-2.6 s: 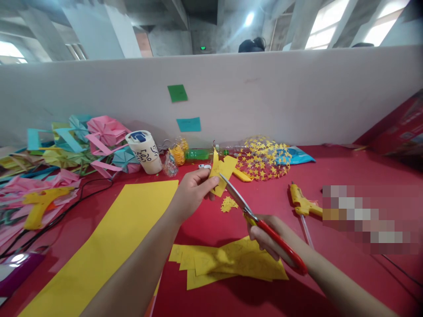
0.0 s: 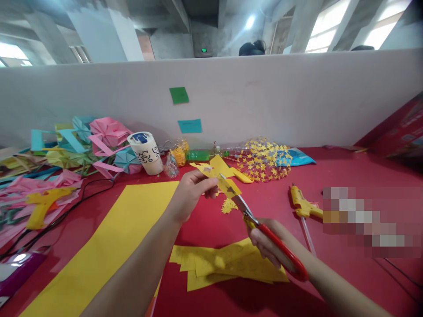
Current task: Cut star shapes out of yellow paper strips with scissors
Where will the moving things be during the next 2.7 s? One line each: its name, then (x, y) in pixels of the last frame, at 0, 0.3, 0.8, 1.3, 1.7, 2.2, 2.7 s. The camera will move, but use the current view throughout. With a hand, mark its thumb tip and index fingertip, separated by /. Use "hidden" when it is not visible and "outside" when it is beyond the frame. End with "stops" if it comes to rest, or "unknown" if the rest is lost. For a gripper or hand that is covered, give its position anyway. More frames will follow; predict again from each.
yellow paper strip with star cutouts: (217, 173) (215, 174) (214, 175) (214, 175) (215, 174) (213, 168) (203, 170)
left hand: (217, 180)/(216, 188) (221, 181)/(222, 194) (219, 184)/(218, 199) (218, 184)/(215, 200) (217, 184)/(213, 199) (212, 175)/(217, 187) (206, 177)/(204, 181)

